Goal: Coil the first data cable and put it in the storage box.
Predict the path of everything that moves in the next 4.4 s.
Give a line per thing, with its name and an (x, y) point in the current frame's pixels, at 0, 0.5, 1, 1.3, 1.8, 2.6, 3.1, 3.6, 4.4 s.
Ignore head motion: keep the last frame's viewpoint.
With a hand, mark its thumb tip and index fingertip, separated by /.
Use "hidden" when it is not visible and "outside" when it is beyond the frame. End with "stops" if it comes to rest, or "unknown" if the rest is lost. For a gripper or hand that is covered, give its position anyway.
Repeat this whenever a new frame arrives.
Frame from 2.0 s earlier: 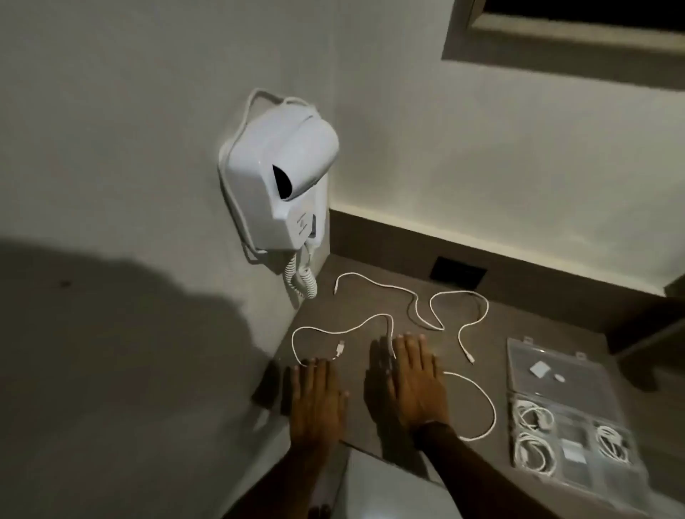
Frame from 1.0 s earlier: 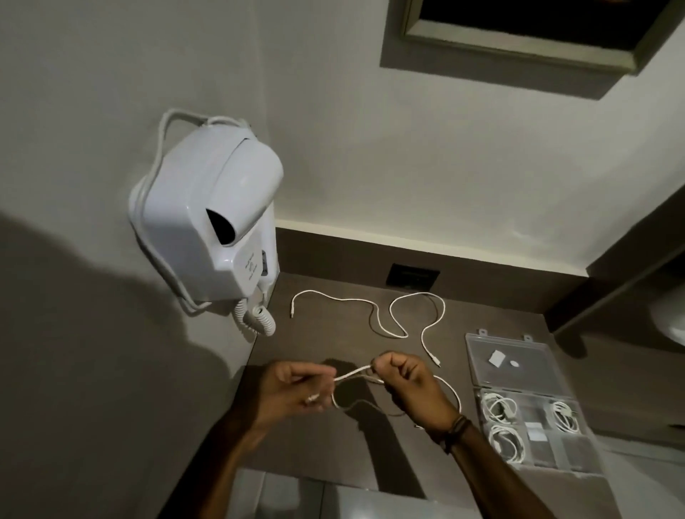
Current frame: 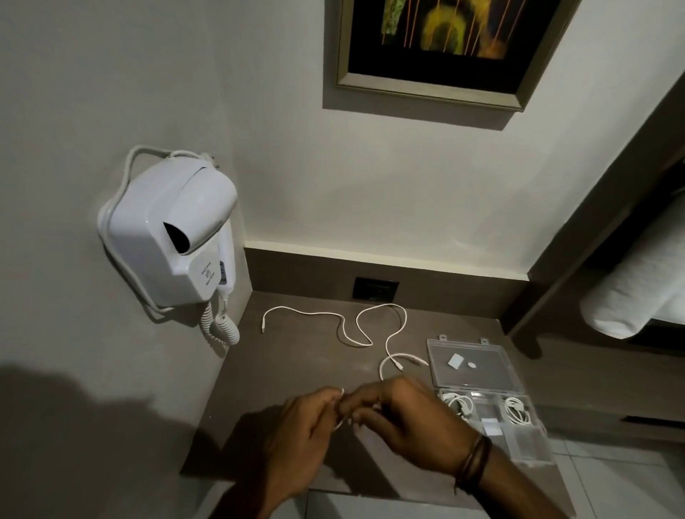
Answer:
white data cable: (342, 405) (328, 396) (330, 393) (362, 418) (361, 410) (354, 395) (357, 399) (354, 405) (363, 404)
left hand: (338, 395)/(352, 402) (316, 362)/(335, 360) (318, 366)/(339, 363) (364, 405)/(373, 424) (362, 403)/(372, 424) (341, 376)/(347, 393) (344, 375)/(353, 401) (339, 365)/(352, 406) (363, 412)/(380, 404)
right hand: (352, 407)/(335, 405) (344, 442)/(328, 440) (338, 445)/(325, 450) (374, 380)/(370, 384) (380, 364)/(376, 360) (362, 386)/(351, 379) (364, 392)/(359, 382) (359, 399)/(346, 391) (372, 402)/(366, 390)

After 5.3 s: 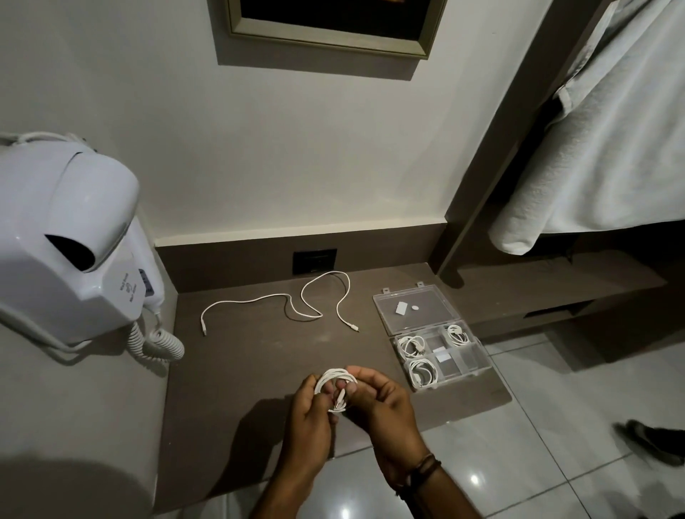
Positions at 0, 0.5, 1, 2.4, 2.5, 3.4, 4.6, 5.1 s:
white data cable: (336, 387) (351, 400) (366, 397) (459, 353) (458, 357) (453, 361) (450, 367) (452, 368)
left hand: (327, 387)/(342, 374) (354, 401)/(339, 387) (365, 394)/(362, 390) (459, 348)/(459, 341) (460, 354)/(451, 342) (457, 358)/(450, 343) (441, 360)/(442, 363) (444, 376)/(439, 365)
right hand: (344, 386)/(338, 373) (359, 403)/(354, 391) (375, 400)/(368, 388) (470, 354)/(461, 350) (468, 357)/(461, 351) stops

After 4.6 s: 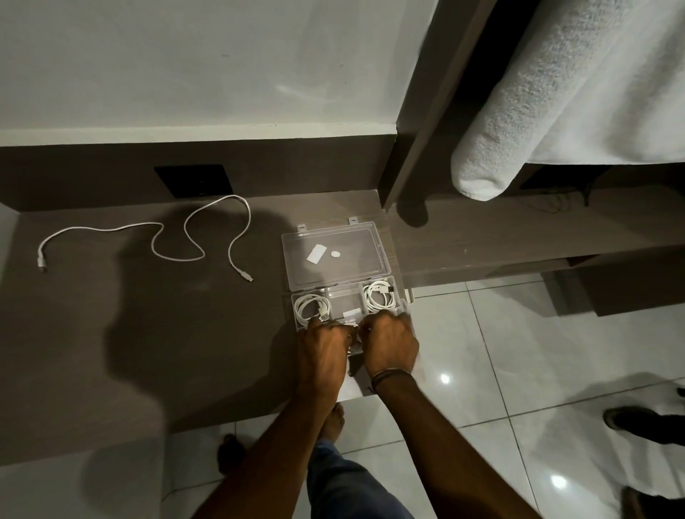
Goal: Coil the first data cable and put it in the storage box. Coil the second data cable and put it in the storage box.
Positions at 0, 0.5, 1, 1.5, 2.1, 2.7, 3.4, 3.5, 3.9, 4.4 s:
white data cable: (354, 339) (358, 339) (352, 334) (348, 332) (342, 329) stops
white data cable: (187, 251) (187, 251) (187, 251) (187, 251) (208, 250) (107, 286) outside outside (7, 353) (35, 348)
left hand: (342, 332)/(346, 332) (342, 350)/(343, 334) (346, 334)/(345, 324) (236, 329)/(238, 320) (31, 249)/(29, 251) outside outside outside outside outside
right hand: (369, 328)/(364, 325) (368, 332)/(368, 327) (371, 338)/(363, 331) (303, 307)/(300, 287) (103, 240)/(102, 223) (58, 289)/(52, 288) outside outside outside outside

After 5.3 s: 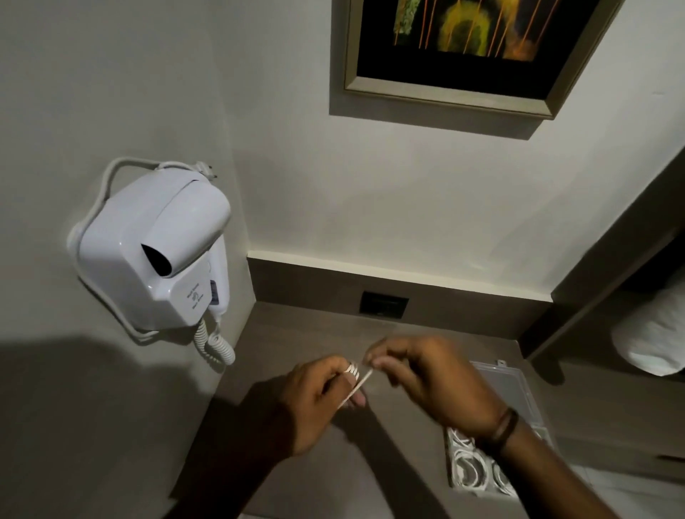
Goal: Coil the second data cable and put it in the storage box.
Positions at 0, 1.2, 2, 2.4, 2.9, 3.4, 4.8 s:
white data cable: (353, 382) (353, 389) (358, 407) (352, 399) (358, 409) (354, 419) (359, 413)
left hand: (353, 369)/(358, 389) (346, 364)/(360, 392) (362, 376)/(355, 400) (352, 367)/(352, 391) (365, 395)/(355, 394) (359, 421)/(354, 418) (354, 401)/(364, 390)
right hand: (369, 357)/(359, 361) (370, 378)/(367, 371) (370, 374)/(365, 367) (356, 392)/(343, 376) (362, 407)/(345, 407) (360, 411)/(348, 416) (367, 403)/(348, 406)

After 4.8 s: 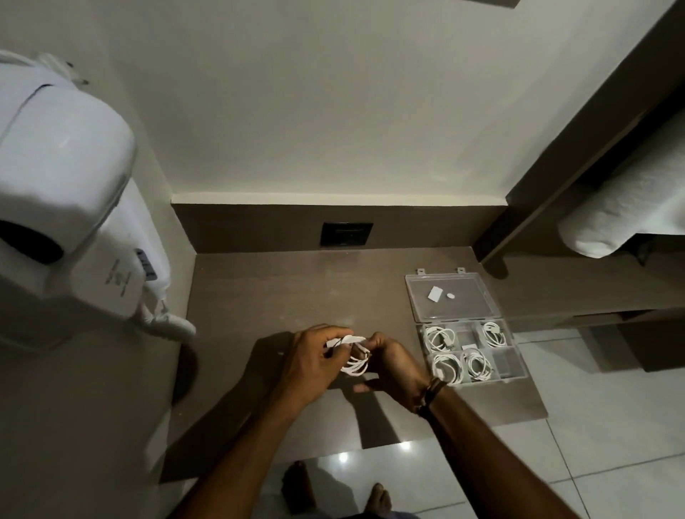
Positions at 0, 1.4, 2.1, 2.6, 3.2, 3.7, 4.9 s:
white data cable: (351, 354) (506, 363) (495, 362) (495, 365) (488, 362) (490, 360) (489, 352)
clear plastic storage box with hinged lid: (470, 348) (470, 348) (470, 348) (470, 348) (470, 348) (470, 348) (468, 334)
left hand: (345, 344)/(352, 331) (519, 346)/(506, 343) (504, 359)/(502, 351) (497, 354)/(492, 349) (490, 358)/(490, 357) (516, 359)/(495, 357) (493, 338)/(484, 344)
right hand: (358, 343)/(338, 350) (526, 340)/(521, 343) (517, 342)/(514, 348) (516, 347)/(514, 350) (509, 364)/(512, 355) (507, 359)/(509, 351) (500, 328)/(510, 321)

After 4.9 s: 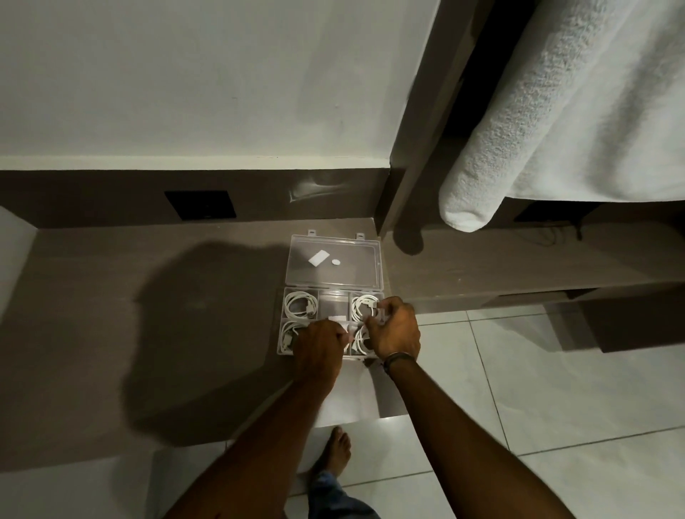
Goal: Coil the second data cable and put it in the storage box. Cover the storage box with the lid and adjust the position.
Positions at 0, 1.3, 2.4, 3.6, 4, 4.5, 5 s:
white data cable: (362, 340) (347, 349) (341, 353) stops
clear plastic storage box with hinged lid: (334, 320) (310, 328) (311, 330) (309, 342) (309, 344) (311, 339) (317, 251)
left hand: (348, 327)/(344, 332) (319, 346)/(327, 340) (249, 285)/(252, 285) (280, 388)/(286, 360) (270, 377)/(289, 355) (266, 406)/(275, 380) (286, 281)/(291, 272)
right hand: (364, 315)/(377, 306) (338, 331)/(352, 312) (360, 280)/(364, 278) (345, 380)/(339, 355) (342, 385)/(343, 366) (333, 381)/(344, 355) (342, 280)/(345, 256)

